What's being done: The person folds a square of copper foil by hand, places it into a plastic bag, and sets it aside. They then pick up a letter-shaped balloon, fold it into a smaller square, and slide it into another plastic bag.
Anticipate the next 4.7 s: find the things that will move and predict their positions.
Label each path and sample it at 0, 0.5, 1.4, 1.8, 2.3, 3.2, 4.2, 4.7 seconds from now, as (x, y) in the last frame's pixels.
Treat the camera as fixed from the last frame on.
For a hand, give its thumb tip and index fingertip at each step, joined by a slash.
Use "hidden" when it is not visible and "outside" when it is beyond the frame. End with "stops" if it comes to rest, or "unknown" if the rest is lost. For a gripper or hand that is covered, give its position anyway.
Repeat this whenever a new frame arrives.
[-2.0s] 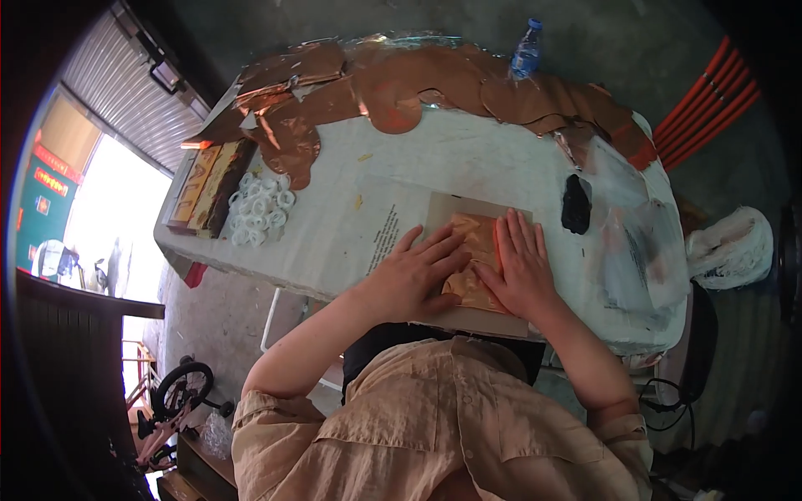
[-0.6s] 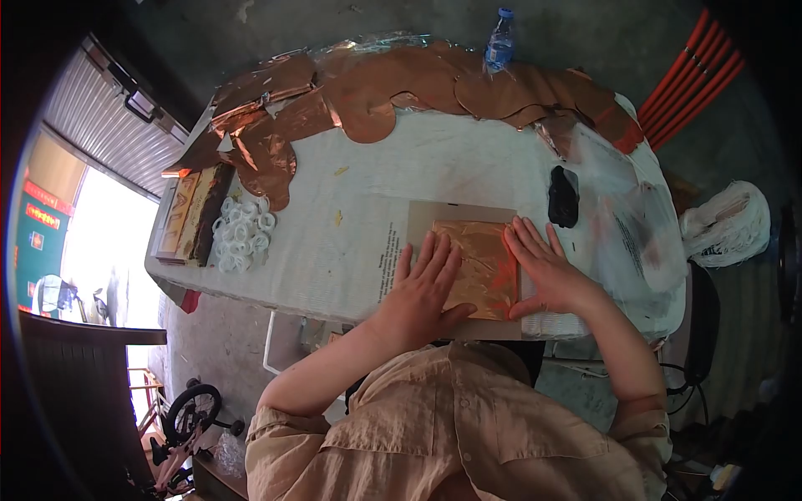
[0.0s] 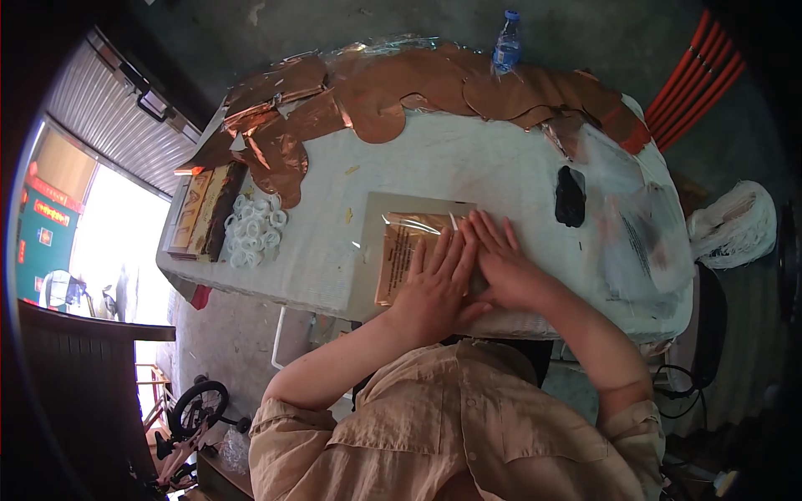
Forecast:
folded copper foil on backing card: (417, 259) (425, 249) (428, 241) (417, 232) (430, 231) hidden (428, 226) (424, 228)
clear plastic bag with printed warning: (411, 257) (418, 244) (426, 235) (414, 227) (427, 226) hidden (428, 220) (423, 223)
thin clear plastic straw: hidden hidden hidden hidden hidden hidden (546, 256) (511, 251)
left hand: (485, 307)/(469, 240) (443, 323)/(453, 266) (442, 330)/(456, 299) (438, 326)/(457, 301) (453, 324)/(463, 298) unknown
right hand: (469, 301)/(468, 221) (493, 245)/(491, 213) (465, 285)/(474, 282) (461, 279)/(463, 278) (525, 296)/(532, 295) (615, 176)/(620, 178) (581, 272)/(583, 269) (529, 272)/(533, 273)

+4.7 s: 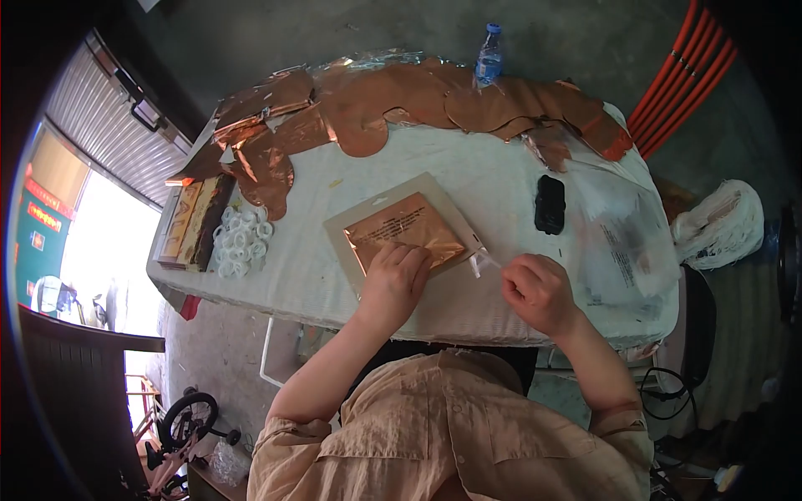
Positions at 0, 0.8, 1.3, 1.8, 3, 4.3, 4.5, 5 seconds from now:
folded copper foil on backing card: (403, 238) (402, 238) (402, 239) (402, 242) (402, 245) (402, 256) (401, 257) (394, 256)
clear plastic bag with printed warning: (402, 233) (399, 235) (399, 236) (398, 238) (396, 242) (399, 251) (397, 251) (388, 251)
thin clear plastic straw: (489, 259) (462, 225) (451, 226) (460, 229) hidden hidden hidden hidden
left hand: (427, 263)/(427, 256) (428, 267)/(428, 262) (433, 279)/(428, 269) (401, 280)/(407, 260) unknown
right hand: (507, 279)/(510, 279) (476, 266)/(471, 256) (473, 264)/(461, 254) (491, 267)/(490, 260) (414, 321)/(415, 312) (502, 296)/(497, 275) (485, 277)/(485, 267) (466, 254)/(473, 252)

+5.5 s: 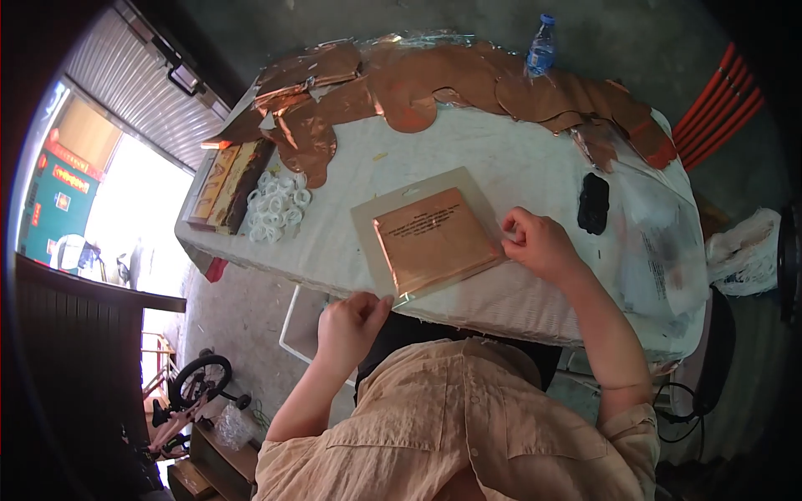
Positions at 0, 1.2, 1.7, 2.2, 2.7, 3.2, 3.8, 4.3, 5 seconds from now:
folded copper foil on backing card: (436, 242) (458, 181) (456, 189) (442, 197) (291, 336) (342, 340) stops
clear plastic bag with printed warning: (431, 235) (458, 168) (456, 175) (448, 178) (297, 337) (344, 339) stops
copper foil letter A balloon: (297, 125) (297, 125) (297, 125) (297, 125) (297, 125) (297, 125) (297, 125) (284, 113) (391, 131)
left hand: (384, 303)/(371, 312) (392, 220)/(388, 222) (394, 232)/(401, 224) (377, 240)/(391, 217) (267, 348)/(274, 346) (320, 350)/(322, 355) (322, 262)/(329, 262) (324, 159)/(318, 156) (517, 261)/(537, 246)
right hand: (508, 243)/(512, 230) (525, 208)/(521, 201) (529, 213)/(520, 195) (515, 251)/(505, 232) (520, 211)/(517, 211) (512, 215)/(509, 215) (504, 223)/(504, 225) (500, 229)/(500, 227) (512, 202)/(501, 206)

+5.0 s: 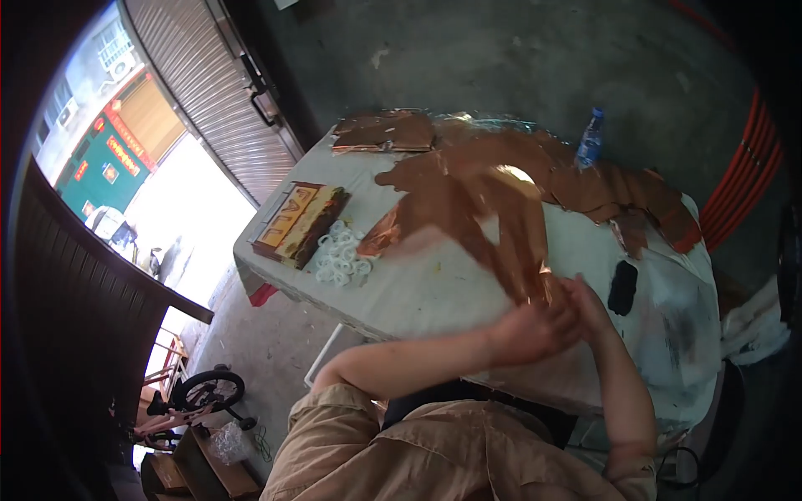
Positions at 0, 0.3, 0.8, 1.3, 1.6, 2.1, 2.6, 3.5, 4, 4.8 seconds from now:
copper foil letter A balloon: (470, 213) (481, 261) (479, 290) (484, 290) (488, 289) (507, 300) (490, 294) (467, 286) (495, 287) (449, 306)
copper foil letter L balloon: (482, 153) (482, 153) (482, 153) (482, 153) (482, 153) (482, 153) (481, 163) (472, 175) (532, 108) (521, 251)
left hand: (555, 333)/(573, 321) (562, 372)/(577, 362) (540, 398)/(562, 377) (521, 372)/(528, 364) (521, 375)/(533, 355) (460, 320)/(461, 288) (464, 266)/(470, 248) stops
right hand: (556, 284)/(546, 286) (553, 302)/(552, 289) (546, 323)/(547, 325) (549, 309)/(551, 317) (556, 315)/(558, 316) (587, 292)/(602, 278) (466, 221)/(469, 210) (431, 180)/(442, 187) (529, 81)/(534, 86) (547, 313)/(530, 299)

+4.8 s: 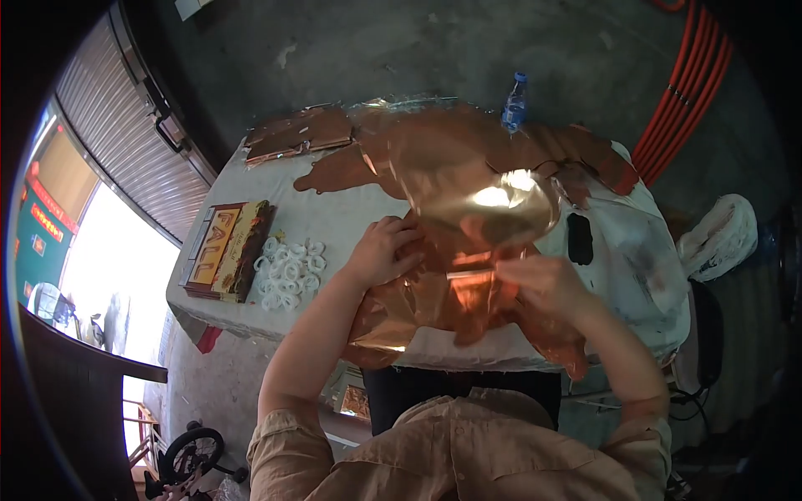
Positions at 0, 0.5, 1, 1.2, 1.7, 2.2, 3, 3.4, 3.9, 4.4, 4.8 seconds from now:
copper foil letter A balloon: (414, 301) (400, 310) (396, 310) (394, 312) stops
copper foil letter L balloon: (474, 225) (470, 284) (469, 275) (465, 273) (461, 277) (460, 279) (470, 265) (461, 260) stops
left hand: (418, 258)/(419, 238) (418, 262)/(421, 232) (417, 263)/(419, 232) (416, 264)/(419, 232) (415, 266)/(417, 235) (425, 244)/(428, 228) stops
right hand: (521, 281)/(501, 272) (474, 279)/(463, 258) (442, 268)/(440, 229) (438, 264)/(436, 226) unknown

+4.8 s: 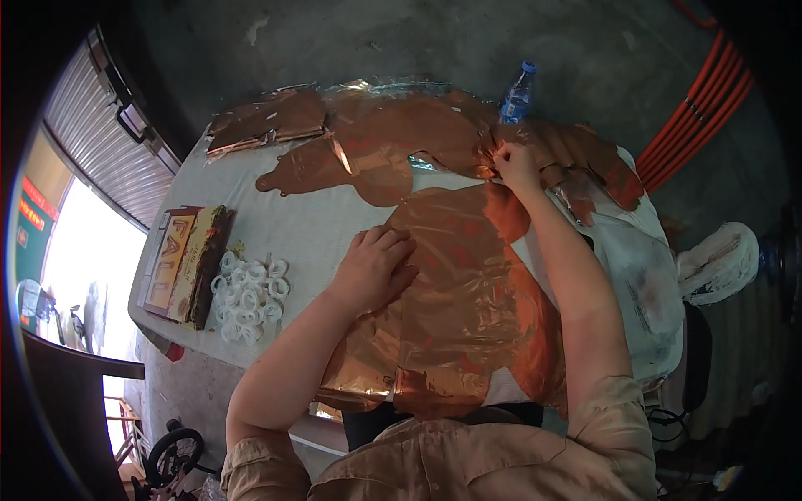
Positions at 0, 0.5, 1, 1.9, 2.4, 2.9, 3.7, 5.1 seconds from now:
copper foil letter L balloon: (526, 147) (525, 148) (532, 152) (519, 259) (485, 336) (466, 303) (454, 301) (458, 303)
right hand: (492, 155)/(497, 158) (502, 150)/(508, 153) (540, 138)/(542, 136) (500, 354)/(494, 351) (517, 441)/(494, 415) (440, 296)/(442, 244) unknown

